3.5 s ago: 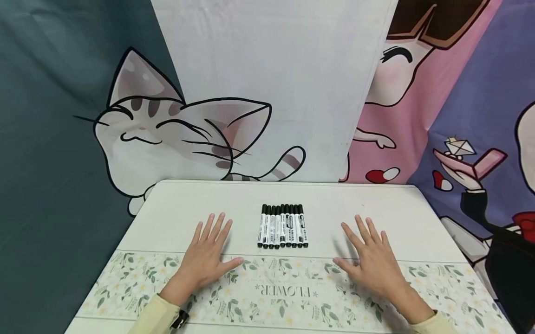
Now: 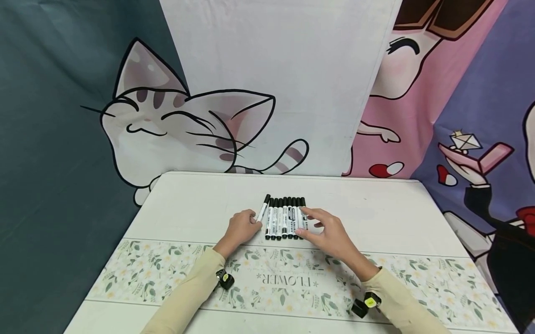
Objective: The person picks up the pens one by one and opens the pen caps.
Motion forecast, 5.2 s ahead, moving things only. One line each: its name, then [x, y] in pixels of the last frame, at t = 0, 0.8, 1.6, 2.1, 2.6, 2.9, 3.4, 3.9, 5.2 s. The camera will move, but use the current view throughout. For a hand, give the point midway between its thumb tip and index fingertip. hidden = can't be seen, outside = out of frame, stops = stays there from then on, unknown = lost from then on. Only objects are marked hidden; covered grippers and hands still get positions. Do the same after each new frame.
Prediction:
white marker pen: [262, 212] [261, 203] [279, 221] [281, 231] [282, 232] [283, 233] [281, 232] [282, 234] [246, 208]
black marker cap: [267, 199] [270, 186] [293, 212] [295, 219] [298, 221] [299, 218] [298, 222] [298, 225] [328, 205]
left hand: [256, 220] [255, 213] [269, 230] [273, 239] [276, 241] [281, 242] [280, 241] [280, 241] [243, 220]
right hand: [298, 220] [304, 213] [303, 207] [293, 218] [292, 222] [295, 219] [294, 224] [293, 228] [326, 209]

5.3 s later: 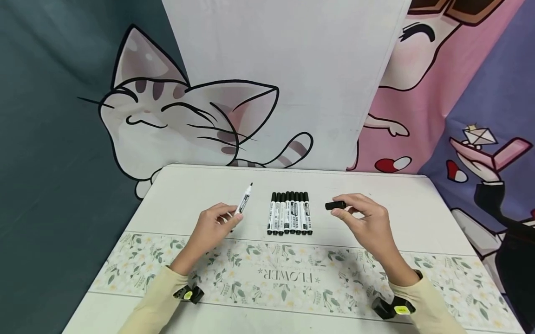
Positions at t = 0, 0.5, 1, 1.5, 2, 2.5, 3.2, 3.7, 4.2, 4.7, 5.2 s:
white marker pen: [243, 202] [218, 193] [207, 198] [205, 202] stops
black marker cap: [335, 205] [345, 202] [354, 199] [364, 189] [374, 186] [384, 185] [390, 186] [393, 195] [391, 204] [376, 204] [376, 204]
left hand: [240, 213] [217, 200] [205, 202] [202, 206] [203, 209] [204, 210] [205, 198] [214, 210] [222, 215] [228, 217] [245, 204]
right hand: [333, 207] [346, 203] [358, 200] [369, 194] [378, 190] [387, 187] [393, 188] [394, 200] [394, 209] [400, 206] [390, 192]

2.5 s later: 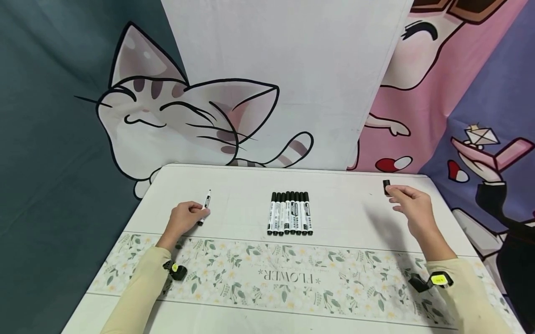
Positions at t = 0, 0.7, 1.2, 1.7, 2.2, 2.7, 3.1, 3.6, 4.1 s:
black marker cap: [387, 186] [392, 187] [395, 197] [392, 205] [378, 205] stops
left hand: [203, 210] [204, 198] [214, 210] [222, 216] [228, 217] [245, 204] [261, 203] [269, 209] [270, 215]
right hand: [388, 188] [394, 189] [395, 200] [395, 209] [401, 206] [391, 192] [369, 196] [338, 214] [318, 225]

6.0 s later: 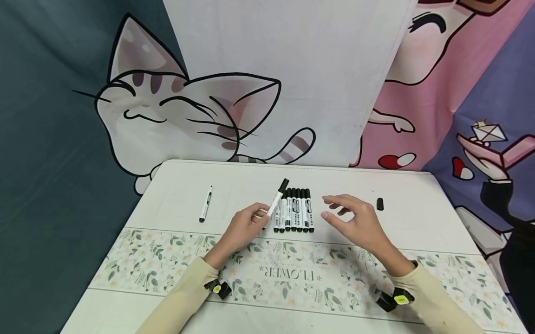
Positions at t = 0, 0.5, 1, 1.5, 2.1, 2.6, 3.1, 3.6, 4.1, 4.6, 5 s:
white marker pen: [274, 204] [282, 215] [288, 230] [289, 234] [291, 231] [289, 232] [289, 233] [288, 235] [286, 233] [271, 226] [256, 205]
black marker cap: [283, 186] [293, 201] [305, 221] [309, 225] [311, 219] [306, 224] [306, 224] [306, 225] [308, 224] [322, 212] [329, 207]
left hand: [269, 213] [276, 223] [281, 236] [284, 239] [288, 235] [289, 240] [289, 239] [289, 239] [284, 238] [272, 229] [253, 216]
right hand: [323, 207] [322, 204] [310, 218] [307, 226] [308, 219] [304, 224] [303, 226] [302, 226] [305, 226] [322, 215] [330, 210]

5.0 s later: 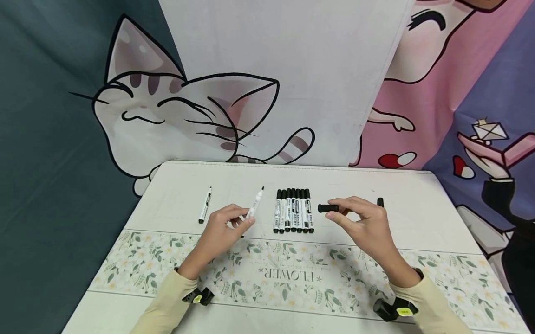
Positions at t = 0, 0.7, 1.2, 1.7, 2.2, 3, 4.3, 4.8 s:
white marker pen: [254, 206] [216, 187] [199, 192] [198, 199] [199, 204] stops
black marker cap: [328, 208] [341, 200] [355, 195] [371, 187] [379, 184] [386, 182] [397, 192] [390, 199]
left hand: [252, 217] [213, 194] [197, 194] [195, 199] [197, 203] [196, 202] [247, 219] [253, 229]
right hand: [329, 211] [344, 203] [358, 200] [375, 193] [381, 190] [388, 186] [397, 195] [393, 203]

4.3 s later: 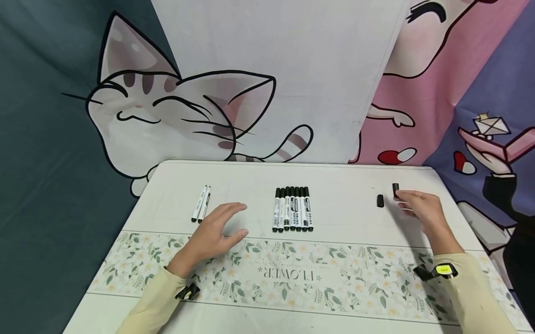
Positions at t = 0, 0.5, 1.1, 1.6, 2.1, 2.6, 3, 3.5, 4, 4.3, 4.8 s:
black marker cap: [396, 190] [390, 198] [387, 201] stops
left hand: [245, 219] [251, 230] [252, 224] [257, 209] [269, 205] [275, 207] [276, 209] [275, 212] [272, 214] [267, 211] [267, 210]
right hand: [397, 192] [393, 201] [394, 202] [389, 195] [366, 197] [345, 211] [335, 216] [332, 219] [334, 219] [335, 216] [332, 209]

